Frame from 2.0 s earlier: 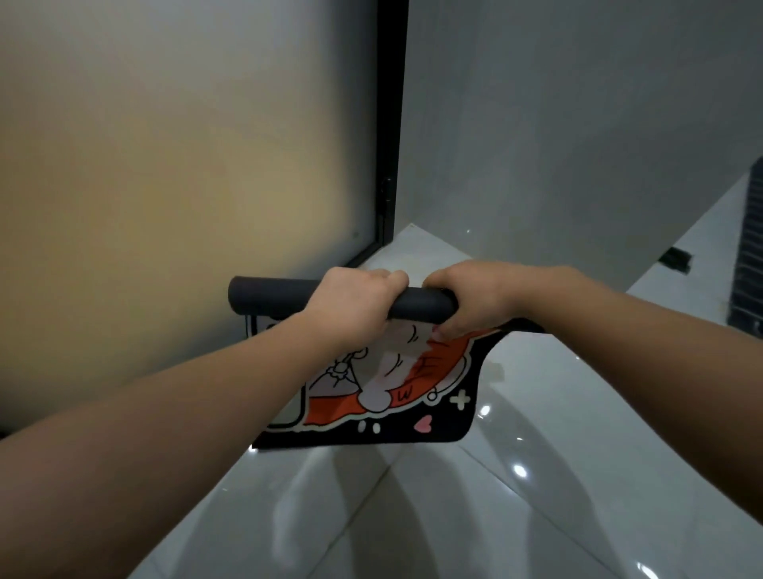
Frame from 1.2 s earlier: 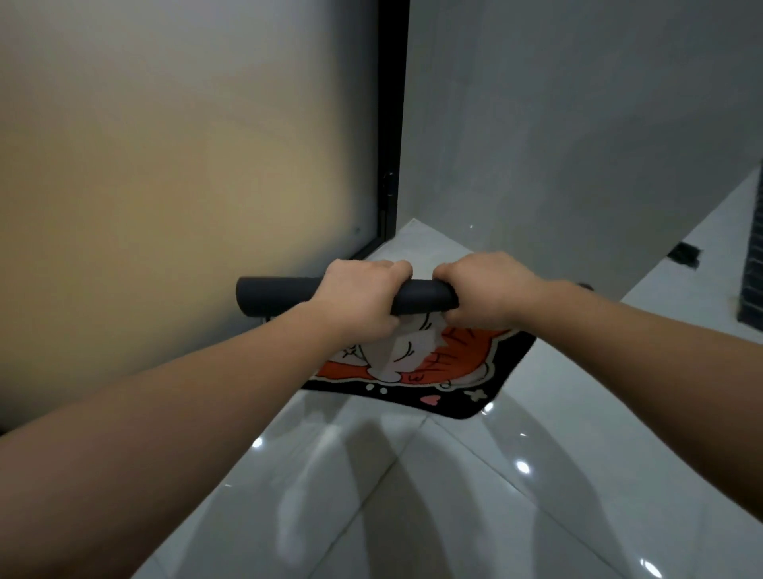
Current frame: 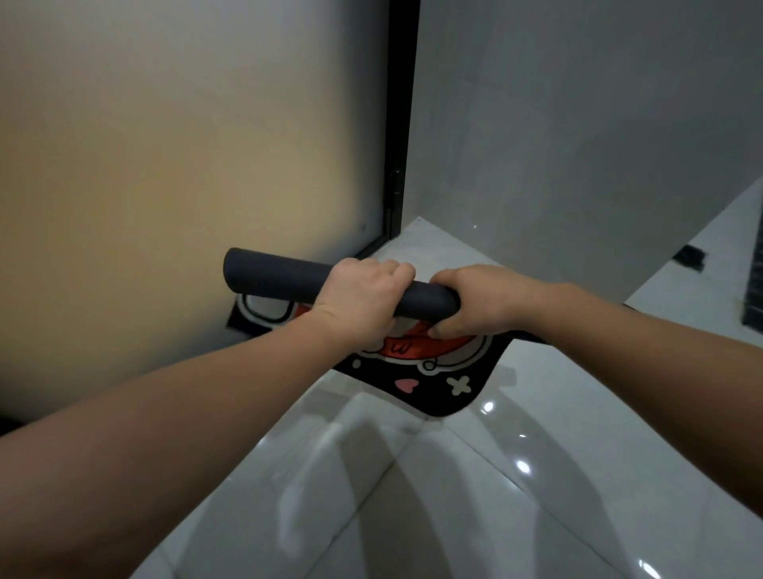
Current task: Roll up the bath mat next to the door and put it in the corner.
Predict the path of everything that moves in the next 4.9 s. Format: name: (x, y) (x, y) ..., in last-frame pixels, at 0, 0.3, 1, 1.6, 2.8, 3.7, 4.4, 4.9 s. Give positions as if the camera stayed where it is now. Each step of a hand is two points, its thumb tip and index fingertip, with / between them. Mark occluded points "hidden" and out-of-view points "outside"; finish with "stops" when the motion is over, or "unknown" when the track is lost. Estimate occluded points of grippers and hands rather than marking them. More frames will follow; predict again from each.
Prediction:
black bath mat with orange cartoon print: (411, 302) (420, 311) (417, 314) (417, 305) (420, 301) (395, 285) (371, 274) (369, 280)
left hand: (398, 304)/(400, 282) (411, 341)/(406, 311) (412, 345)/(408, 315) (417, 340)/(410, 308) (409, 331)/(407, 293) (420, 318)/(398, 276) (406, 279)/(366, 235) (403, 277)/(371, 233)
right hand: (430, 332)/(433, 304) (439, 311)/(440, 292) (441, 315)/(439, 291) (447, 302)/(446, 280) (455, 301)/(451, 284) (375, 160)/(375, 171) (344, 210)/(329, 142) (360, 251)/(339, 167)

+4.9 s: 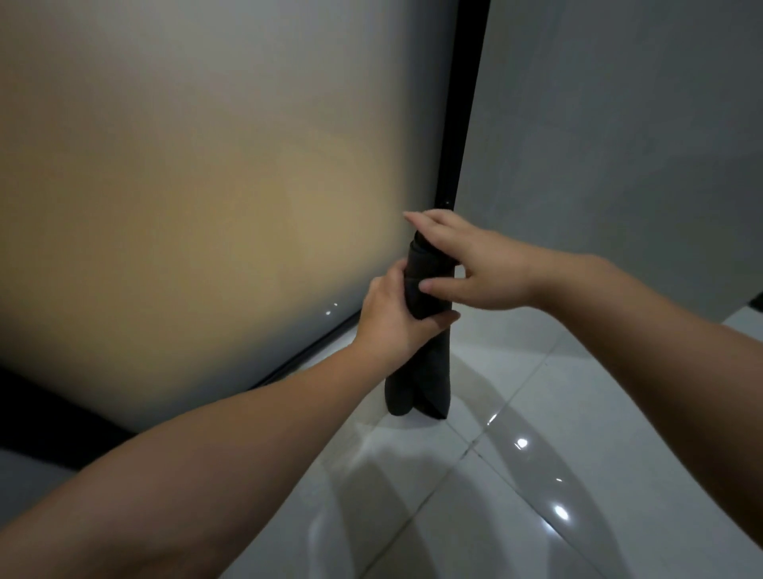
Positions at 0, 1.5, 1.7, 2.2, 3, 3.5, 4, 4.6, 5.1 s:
black bath mat with orange cartoon print: (426, 313) (432, 311) (425, 314) (418, 341) (390, 353) (325, 394) (96, 529) outside outside
left hand: (458, 312)/(429, 268) (446, 336)/(418, 240) (416, 326)/(413, 240) (410, 355)/(432, 312) (385, 381)/(396, 345) (331, 429)/(337, 387) outside/(78, 532) outside outside
right hand: (420, 286)/(404, 207) (444, 309)/(442, 241) (462, 312)/(456, 274) (490, 298)/(477, 289) (465, 289)/(463, 309) (418, 333)/(380, 309) (202, 440)/(169, 437) outside outside

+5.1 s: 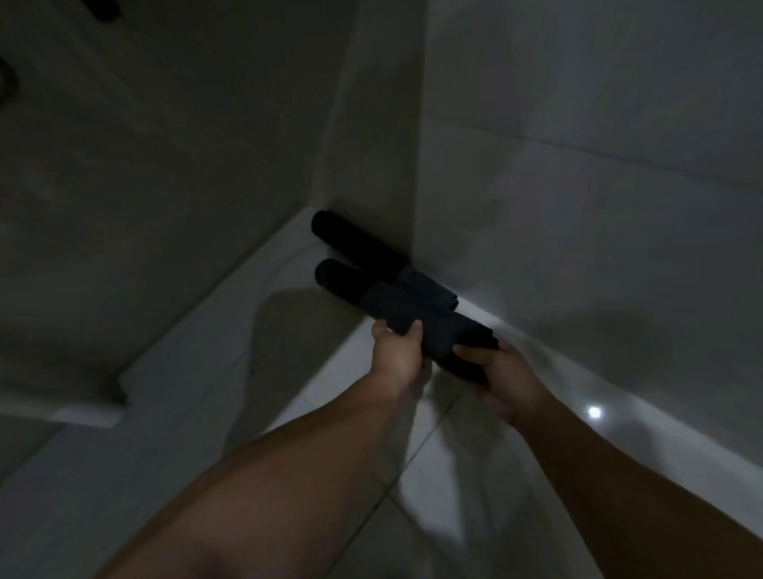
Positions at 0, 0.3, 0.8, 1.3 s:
black bath mat with orange cartoon print: (405, 314) (374, 298) (357, 287) (363, 279)
left hand: (419, 321)/(387, 321) (387, 308)/(366, 302) (382, 306)/(360, 296) (393, 311)/(373, 296)
right hand: (453, 351)/(449, 328) (408, 335)/(421, 312) (412, 347)/(406, 314) (439, 336)/(420, 310)

